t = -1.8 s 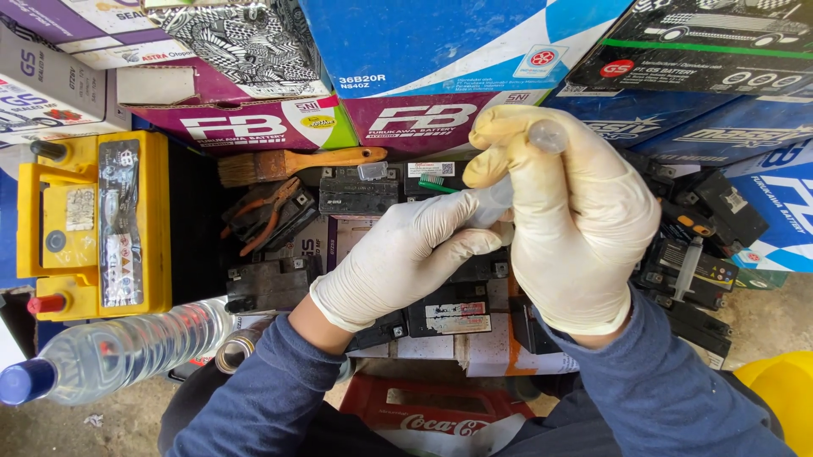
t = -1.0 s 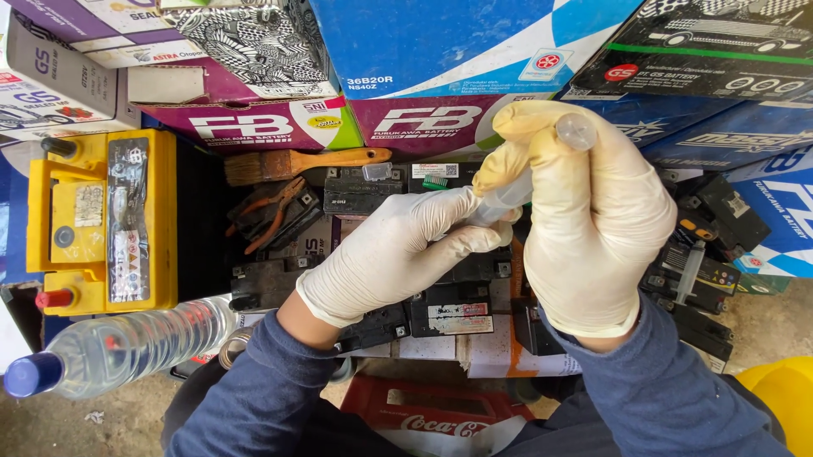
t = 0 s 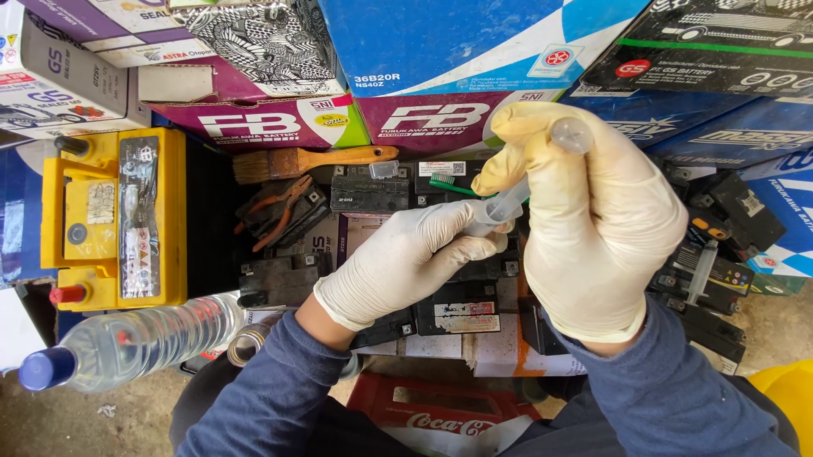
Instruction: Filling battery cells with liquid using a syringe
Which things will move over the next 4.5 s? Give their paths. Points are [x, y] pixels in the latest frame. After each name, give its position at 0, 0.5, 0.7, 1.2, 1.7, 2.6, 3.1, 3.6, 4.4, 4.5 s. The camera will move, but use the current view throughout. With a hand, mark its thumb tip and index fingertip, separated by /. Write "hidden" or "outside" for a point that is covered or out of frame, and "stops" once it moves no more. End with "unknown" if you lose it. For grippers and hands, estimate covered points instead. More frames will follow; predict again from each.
clear plastic syringe with green needle hub: [518, 193] [518, 177] [584, 206] [551, 191] [539, 188] [595, 307] [629, 283] [609, 278] [556, 264] [555, 264]
left hand: [487, 251]/[504, 223] [494, 244]/[514, 213] [493, 261]/[510, 182] [428, 208]/[454, 186] [440, 212]/[467, 194] [496, 273]/[533, 248] [440, 316]/[437, 183] [438, 295]/[445, 190] stops
right hand: [566, 128]/[511, 123] [512, 195]/[496, 149] [590, 194]/[570, 160] [567, 178]/[551, 149] [554, 172]/[530, 157] [582, 297]/[521, 275] [667, 281]/[607, 261] [603, 300]/[571, 253] [669, 255]/[546, 244] [661, 254]/[545, 244]

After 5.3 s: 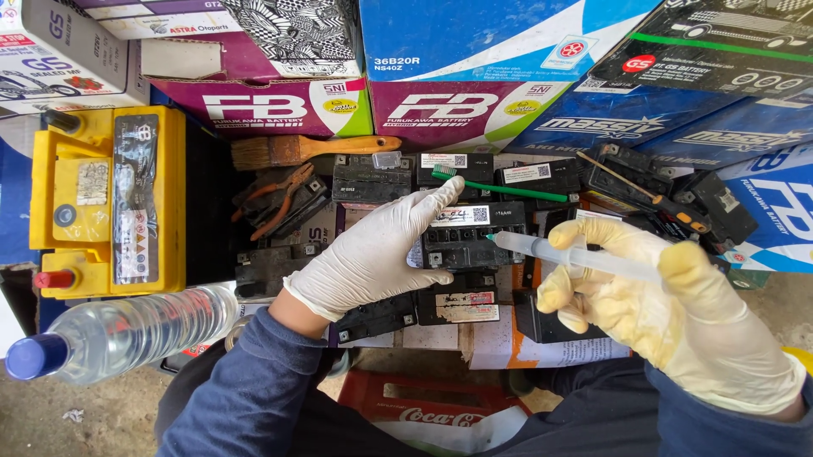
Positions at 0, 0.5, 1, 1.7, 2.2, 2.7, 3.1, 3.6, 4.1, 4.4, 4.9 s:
clear plastic syringe with green needle hub: [569, 255] [563, 249] [561, 239] [554, 241] [552, 232] [582, 214] [517, 199] [519, 145] [498, 148] [511, 144] [531, 129]
right hand: [673, 242]/[554, 247] [658, 221]/[544, 236] [655, 204]/[551, 228] [617, 219]/[547, 229] [599, 200]/[553, 223] [622, 199]/[584, 178] [615, 117]/[601, 54] [551, 118]/[517, 114] [519, 124]/[489, 136] [537, 125]/[496, 133] [531, 119]/[518, 101]

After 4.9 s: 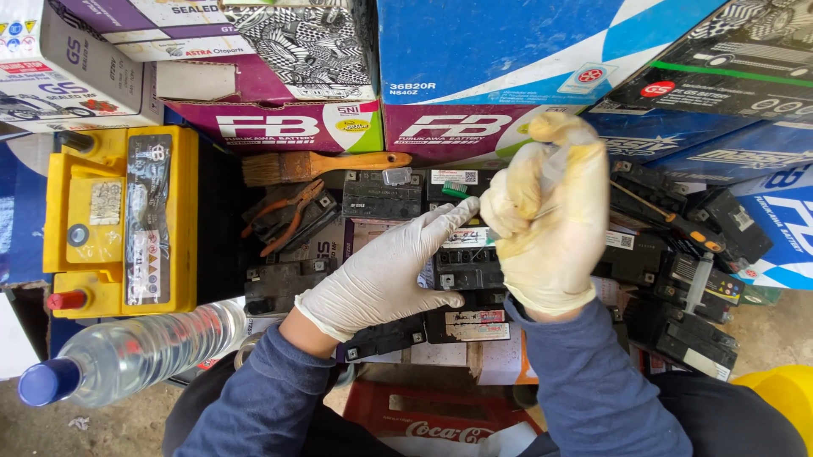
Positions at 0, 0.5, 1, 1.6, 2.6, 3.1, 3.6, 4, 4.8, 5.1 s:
clear plastic syringe with green needle hub: [551, 165] [635, 196] [608, 201] [596, 201] outside outside outside outside [793, 445] [772, 427]
left hand: [461, 308]/[476, 201] [459, 308]/[475, 202] [461, 305]/[478, 200] [461, 305]/[477, 202] outside outside outside outside [766, 431]/[769, 410] [732, 412]/[731, 393]
right hand: [551, 154]/[538, 136] [710, 157]/[618, 186] [627, 171]/[577, 145] [603, 172]/[575, 144] [741, 444]/[761, 421] outside outside outside/[802, 456] [768, 446]/[774, 425] [764, 440]/[763, 419]

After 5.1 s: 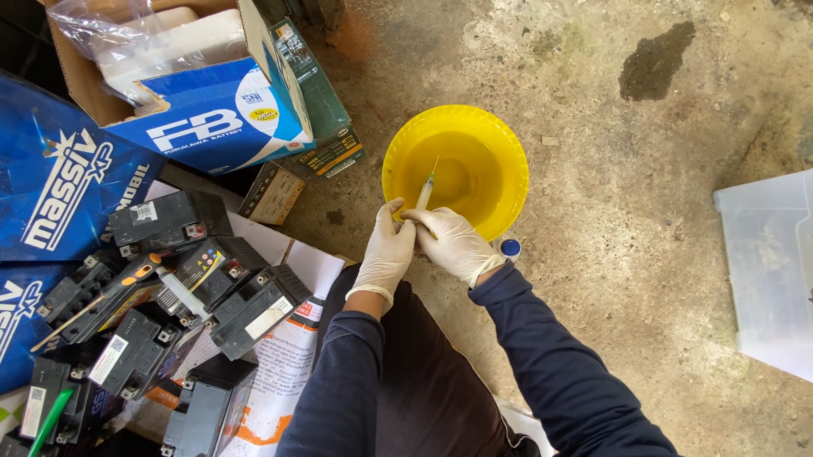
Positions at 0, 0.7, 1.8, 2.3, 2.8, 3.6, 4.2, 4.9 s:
left hand: [404, 223]/[398, 205] [410, 223]/[405, 209] [407, 219]/[408, 206] [405, 218]/[409, 205] [403, 217]/[405, 205] [402, 216]/[402, 206] [413, 213]/[412, 199] [417, 212]/[417, 202]
right hand: [416, 225]/[402, 214] [419, 227]/[407, 215] [423, 227]/[420, 219] [427, 227]/[412, 207] [422, 225]/[409, 208] [421, 222]/[412, 211] [420, 228]/[425, 220] [425, 221]/[426, 213]

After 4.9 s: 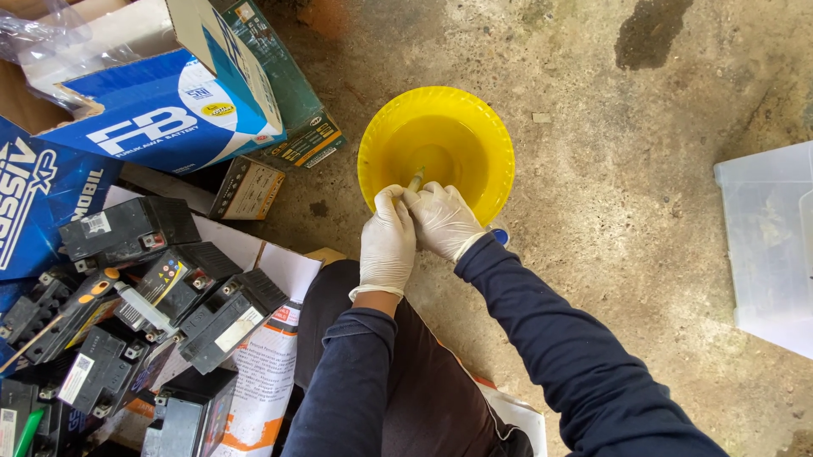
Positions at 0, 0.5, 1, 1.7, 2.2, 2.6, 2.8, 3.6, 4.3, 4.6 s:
left hand: [399, 206]/[398, 195] [397, 211]/[397, 201] [402, 216]/[404, 206] [428, 231]/[411, 246] [426, 228]/[413, 247] [421, 228]/[411, 248] stops
right hand: [408, 215]/[409, 207] [410, 206]/[404, 190] [414, 206]/[404, 191] [420, 216]/[406, 196] stops

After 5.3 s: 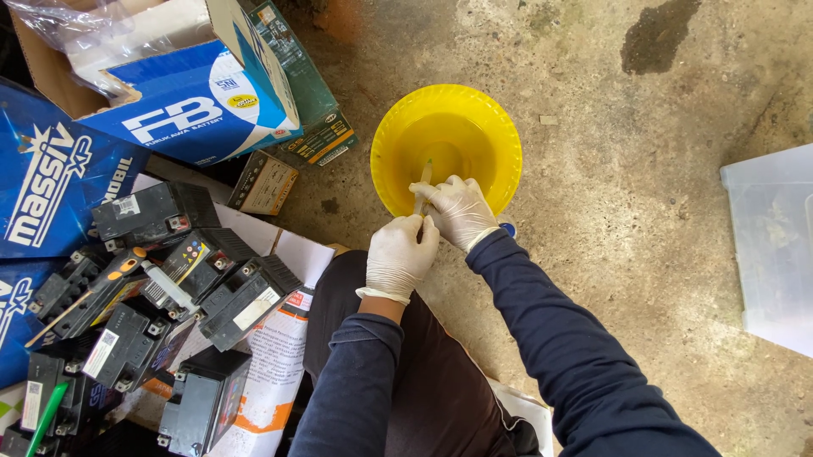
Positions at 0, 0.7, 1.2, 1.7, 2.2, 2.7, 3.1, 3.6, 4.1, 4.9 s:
clear plastic syringe with green needle hub: [423, 188] [420, 188] [265, 378] outside outside outside outside outside outside outside
left hand: [430, 222]/[420, 241] [431, 250]/[407, 209] [230, 389]/[242, 340] outside outside outside outside outside outside outside
right hand: [430, 206]/[415, 191] [426, 204]/[412, 189] [272, 396]/[245, 396] outside outside outside outside outside outside outside

